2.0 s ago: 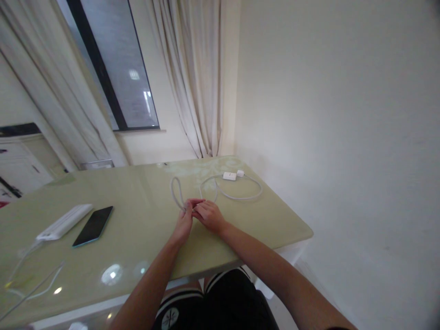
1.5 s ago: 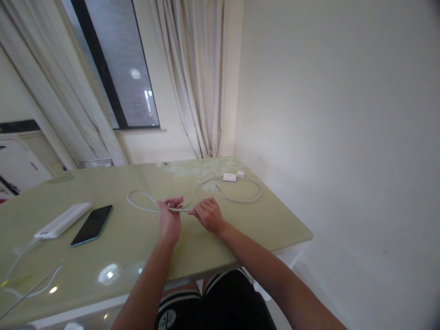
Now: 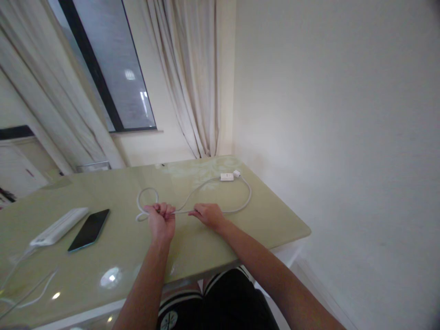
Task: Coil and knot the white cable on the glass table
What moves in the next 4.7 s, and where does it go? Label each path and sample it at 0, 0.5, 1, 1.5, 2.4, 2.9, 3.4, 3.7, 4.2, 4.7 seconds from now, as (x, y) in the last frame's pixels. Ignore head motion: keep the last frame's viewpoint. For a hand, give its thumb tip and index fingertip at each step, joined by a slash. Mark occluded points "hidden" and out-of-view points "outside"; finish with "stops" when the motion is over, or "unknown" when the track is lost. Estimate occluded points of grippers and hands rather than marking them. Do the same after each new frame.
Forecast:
white extension cable with plug and socket block: (183, 211) (192, 204) (186, 213) (180, 217) (178, 212) (185, 212) (184, 207) (185, 203) (199, 220) (205, 218)
left hand: (143, 203)/(158, 210) (168, 197)/(176, 208) (167, 197)/(172, 212) (156, 200)/(159, 214) (146, 203)/(152, 203) (107, 224)/(118, 219) (107, 220)/(117, 218) (110, 194)/(124, 187) (172, 185)/(173, 189) (200, 199)/(200, 202)
right hand: (188, 214)/(197, 213) (186, 218)/(193, 217) (186, 221)/(194, 217) (186, 223)/(197, 219) (201, 200)/(210, 205) (233, 181)/(234, 192) (248, 178)/(243, 186) (233, 182)/(232, 189) (219, 209)/(210, 198) (204, 195)/(204, 187)

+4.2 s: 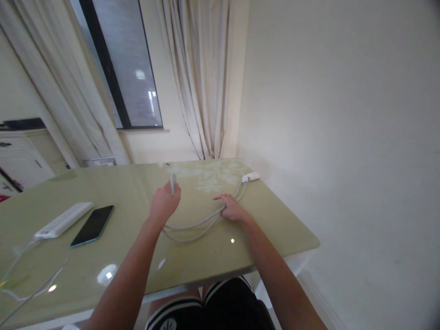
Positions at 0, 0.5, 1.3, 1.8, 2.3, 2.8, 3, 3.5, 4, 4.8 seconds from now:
white extension cable with plug and socket block: (203, 224) (208, 221) (209, 221) (205, 223) (207, 223) (207, 227) (207, 227) (210, 226) (206, 231) (191, 229)
left hand: (178, 185)/(178, 190) (204, 201)/(204, 205) (202, 201)/(201, 207) (199, 203)/(200, 207) (195, 203)/(197, 204) (191, 198)/(192, 203) (191, 198)/(190, 207) (186, 199)/(185, 201) (171, 191)/(170, 196) (147, 197)/(147, 200)
right hand: (223, 213)/(214, 201) (209, 198)/(209, 190) (210, 194)/(206, 207) (203, 201)/(204, 201) (206, 207)/(202, 199) (192, 203)/(200, 200) (189, 202)/(197, 204) (189, 204)/(192, 189) (205, 190)/(206, 184) (233, 193)/(240, 189)

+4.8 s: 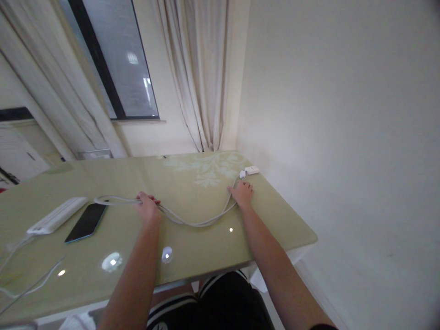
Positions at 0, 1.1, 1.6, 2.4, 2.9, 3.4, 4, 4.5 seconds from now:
white extension cable with plug and socket block: (189, 224) (198, 247) (195, 251) (192, 235) (191, 236) (191, 224) (187, 216) (190, 216)
left hand: (142, 191)/(143, 195) (174, 192)/(175, 197) (164, 191)/(164, 204) (164, 204)/(157, 201) (171, 196)/(176, 190) (199, 194)/(200, 194) (182, 190)/(181, 194) (176, 189)/(178, 191)
right hand: (232, 187)/(238, 183) (216, 189)/(217, 187) (215, 181)/(218, 183) (229, 175)/(231, 177) (215, 183)/(214, 180) (200, 195)/(202, 193) (202, 191)/(200, 187) (229, 183)/(228, 185)

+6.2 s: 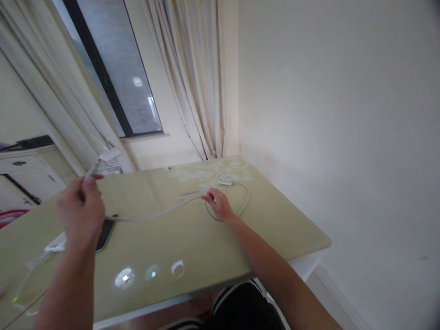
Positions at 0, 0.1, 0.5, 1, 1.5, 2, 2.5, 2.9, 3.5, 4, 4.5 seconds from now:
white extension cable with plug and socket block: (179, 205) (189, 207) (195, 198) (196, 208) (186, 207) (160, 232) (141, 219) (185, 203) (186, 217) (189, 235) (193, 213)
right hand: (202, 196)/(206, 200) (202, 196)/(206, 202) (199, 197)/(202, 204) (193, 207)/(194, 204) (192, 212)/(182, 201) (207, 206)/(196, 199) (201, 206)/(207, 210) (209, 191)/(206, 188) (189, 229)/(180, 226) (198, 221)/(193, 222) (207, 197)/(207, 198)

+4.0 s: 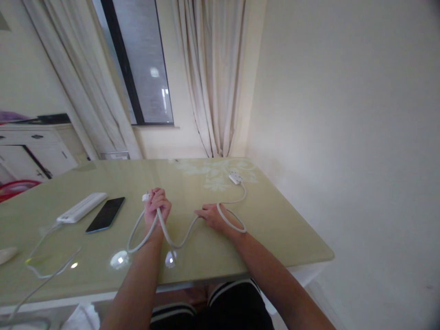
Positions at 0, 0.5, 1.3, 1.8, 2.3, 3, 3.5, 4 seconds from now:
white extension cable with plug and socket block: (191, 227) (198, 207) (191, 215) (192, 209) (188, 223) (190, 211) (188, 205) (190, 220)
left hand: (157, 189)/(154, 192) (193, 194)/(193, 197) (162, 188)/(165, 192) (185, 191)/(185, 195) (188, 189)/(189, 197) (158, 192)/(161, 191) unknown
right hand: (202, 216)/(197, 215) (213, 193)/(212, 194) (203, 201)/(206, 201) (182, 239)/(186, 233) (181, 234)/(185, 231) (200, 204)/(204, 206) (221, 208)/(216, 202) (228, 207)/(226, 201)

